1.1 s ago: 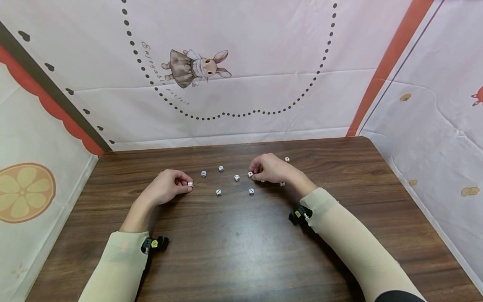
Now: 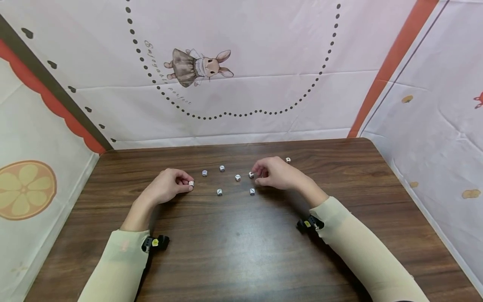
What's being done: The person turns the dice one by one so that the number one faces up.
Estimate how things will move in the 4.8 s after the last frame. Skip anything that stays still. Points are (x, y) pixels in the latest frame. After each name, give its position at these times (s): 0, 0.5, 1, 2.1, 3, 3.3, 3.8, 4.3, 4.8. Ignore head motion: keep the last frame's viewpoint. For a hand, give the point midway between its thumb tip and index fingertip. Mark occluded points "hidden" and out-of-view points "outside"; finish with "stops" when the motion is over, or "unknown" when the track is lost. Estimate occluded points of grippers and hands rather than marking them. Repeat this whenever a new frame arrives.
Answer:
right hand: (251, 178) (250, 188) (247, 194) stops

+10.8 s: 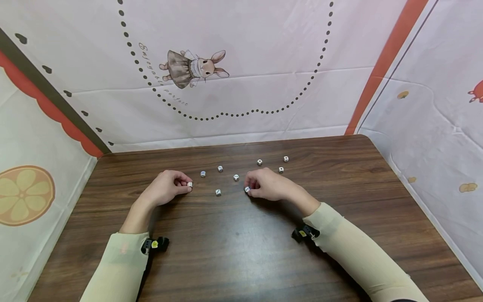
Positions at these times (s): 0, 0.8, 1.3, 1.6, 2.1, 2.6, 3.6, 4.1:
right hand: (244, 191) (246, 192) (247, 194) (244, 194) (245, 193) (246, 194) (248, 191) (261, 176)

